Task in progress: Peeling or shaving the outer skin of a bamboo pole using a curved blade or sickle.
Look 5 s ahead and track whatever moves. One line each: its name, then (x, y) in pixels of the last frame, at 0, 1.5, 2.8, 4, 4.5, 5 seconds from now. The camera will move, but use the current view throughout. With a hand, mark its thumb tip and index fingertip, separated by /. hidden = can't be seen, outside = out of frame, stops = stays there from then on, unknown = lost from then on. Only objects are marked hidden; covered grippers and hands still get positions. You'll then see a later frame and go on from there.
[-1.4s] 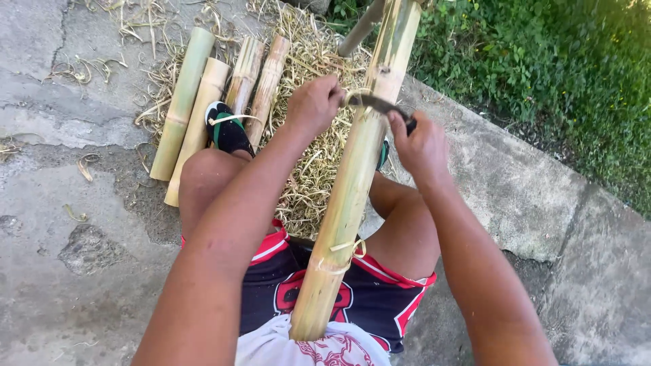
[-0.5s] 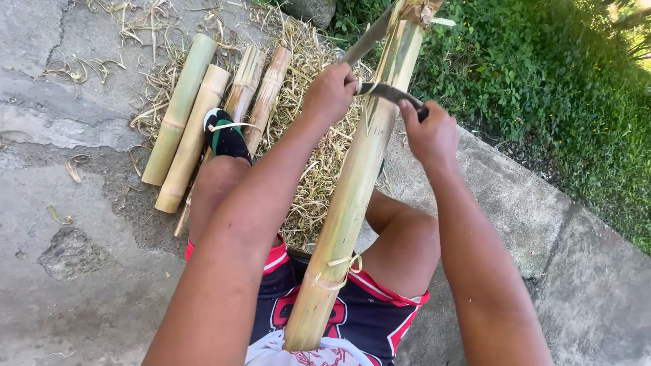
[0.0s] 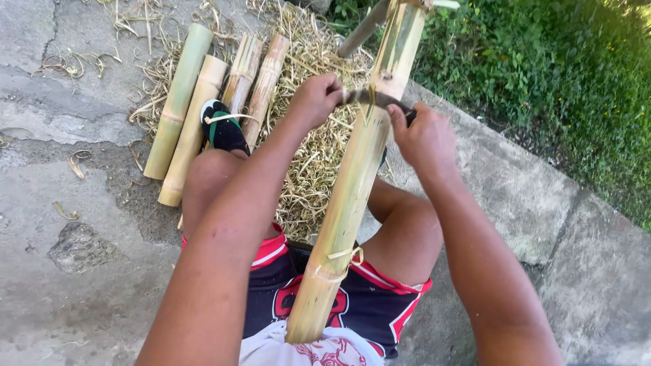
curved sickle with black handle: (381, 100) (417, 33) (404, 84) (405, 56) (399, 73) (409, 33)
left hand: (346, 94)/(338, 98) (390, 14)/(379, 20) (377, 74)/(362, 78) (378, 36)/(360, 44) (368, 61)/(358, 68) (380, 16)/(370, 26)
right hand: (390, 109)/(411, 124) (420, 43)/(428, 67) (413, 95)/(416, 117) (412, 66)/(414, 91) (406, 84)/(410, 104) (417, 46)/(423, 70)

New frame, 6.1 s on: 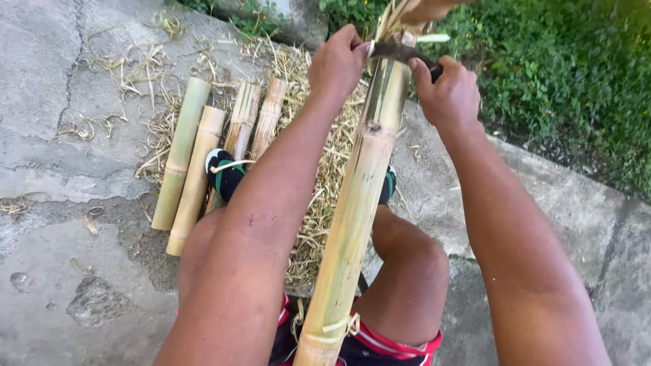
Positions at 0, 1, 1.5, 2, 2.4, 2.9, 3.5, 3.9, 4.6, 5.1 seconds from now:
curved sickle with black handle: (405, 53) (384, 118) (445, 190) (460, 208) (407, 145) (417, 73) (395, 135) (411, 85) (392, 121) (410, 83)
long bamboo pole: (352, 211) (352, 211) (353, 228) (350, 225) (356, 217) (345, 216) stops
left hand: (365, 45)/(360, 54) (346, 126)/(342, 138) (367, 226)/(347, 203) (382, 235)/(361, 201) (395, 210)/(372, 169) (393, 56)/(385, 55) (364, 117)/(355, 120) (381, 72)/(371, 79) (359, 109)/(346, 119) (379, 68)/(369, 74)
right hand: (411, 64)/(430, 84) (397, 124)/(420, 142) (446, 205)/(426, 217) (465, 217)/(440, 226) (425, 165)/(415, 184) (428, 83)/(424, 105) (409, 137)/(412, 160) (421, 95)/(423, 117) (407, 126)/(411, 145) (419, 95)/(425, 118)

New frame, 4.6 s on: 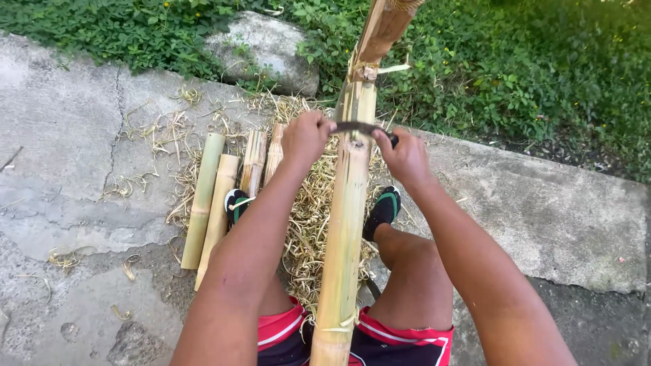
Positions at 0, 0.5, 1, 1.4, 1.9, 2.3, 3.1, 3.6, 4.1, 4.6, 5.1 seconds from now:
curved sickle with black handle: (364, 128) (375, 94) (371, 97) (367, 124) (359, 102) (354, 140) (356, 83) (356, 120) (363, 90) (365, 101) (360, 126)
left hand: (334, 123)/(325, 133) (345, 86)/(338, 93) (341, 89)/(333, 94) (330, 121)/(328, 129) (328, 100)/(318, 107) (316, 132)/(311, 139) (327, 83)/(322, 87) (321, 118)/(317, 125) (327, 92)/(329, 97) (332, 97)/(328, 107) (326, 126)/(320, 135)
right hand: (377, 130)/(387, 147) (386, 103)/(398, 122) (382, 104)/(396, 123) (379, 128)/(392, 151) (370, 107)/(384, 125) (368, 138)/(386, 166) (363, 83)/(385, 97) (366, 121)/(381, 138) (375, 96)/(392, 117) (373, 108)/(392, 127) (370, 121)/(391, 142)

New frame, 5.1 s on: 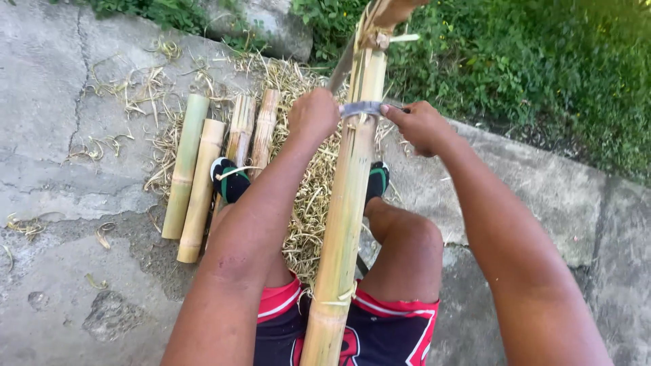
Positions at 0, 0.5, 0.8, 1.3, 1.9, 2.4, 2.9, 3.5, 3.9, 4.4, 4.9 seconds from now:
curved sickle with black handle: (371, 108) (374, 56) (374, 61) (368, 100) (438, 159) (476, 199) (430, 183) (378, 104) (385, 102) (438, 137) (429, 141)
long bamboo pole: (345, 208) (345, 208) (345, 208) (345, 208) (344, 208) (342, 208) (353, 226) (355, 202) (354, 206) (350, 200) (350, 211)
left hand: (334, 104)/(327, 113) (343, 56)/(338, 63) (339, 59)/(336, 69) (331, 104)/(327, 109) (366, 103)/(364, 107) (357, 171)/(334, 159) (382, 206)/(351, 174) (378, 207)/(353, 188) (379, 206)/(347, 185) (381, 98)/(378, 89) (405, 178)/(386, 179)
right hand: (385, 103)/(403, 127) (383, 61)/(406, 80) (381, 63)/(405, 81) (381, 101)/(398, 119) (446, 180)/(430, 197) (482, 219)/(454, 227) (443, 201)/(429, 217) (398, 117)/(399, 142) (402, 114)/(399, 137) (444, 152)/(426, 168) (436, 157)/(421, 174)

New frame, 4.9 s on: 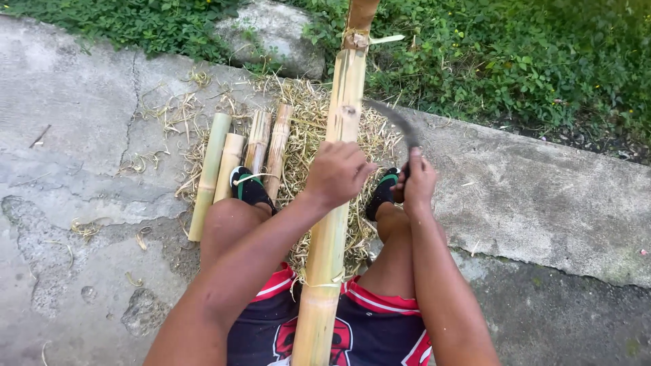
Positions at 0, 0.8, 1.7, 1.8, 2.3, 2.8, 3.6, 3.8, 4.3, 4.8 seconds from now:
curved sickle with black handle: (409, 135) (349, 110) (354, 126) (355, 117) (354, 136) (348, 146) (349, 123) (343, 168) (350, 110) (346, 119)
left hand: (375, 167)/(360, 170) (324, 99)/(319, 107) (329, 116)/(322, 124) (331, 109)/(322, 116) (326, 127)/(319, 134) (320, 139)/(312, 146) (322, 118)/(314, 126) (311, 162)/(305, 172) (323, 105)/(318, 109) (321, 111)/(317, 118)
right hand: (417, 150)/(405, 169) (357, 117)/(369, 137) (365, 134)/(375, 155) (365, 125)/(375, 144) (364, 144)/(376, 163) (362, 152)/(373, 168) (356, 131)/(376, 149) (353, 175)/(370, 189) (358, 116)/(376, 136) (354, 124)/(372, 146)

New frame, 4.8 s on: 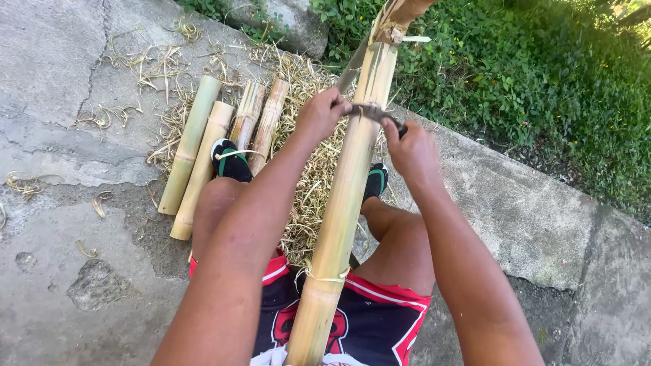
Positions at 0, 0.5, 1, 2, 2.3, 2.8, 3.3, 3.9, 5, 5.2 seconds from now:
curved sickle with black handle: (375, 114) (372, 161) (395, 56) (378, 118) (389, 58) (386, 63) (392, 88) (386, 75) (443, 202) (449, 219)
left hand: (349, 100)/(341, 105) (342, 154)/(334, 154) (366, 45)/(360, 52) (345, 119)/(341, 126) (360, 52)/(353, 62) (356, 51)/(347, 64) (362, 78)/(356, 85) (355, 64)/(345, 72) (339, 224)/(318, 197) (352, 218)/(350, 208)
right hand: (386, 121)/(398, 146) (381, 168)/(390, 182) (406, 64)/(418, 87) (391, 122)/(404, 145) (399, 64)/(418, 85) (394, 69)/(408, 94) (404, 96)/(412, 117) (394, 83)/(407, 106) (441, 210)/(423, 225) (463, 210)/(439, 221)

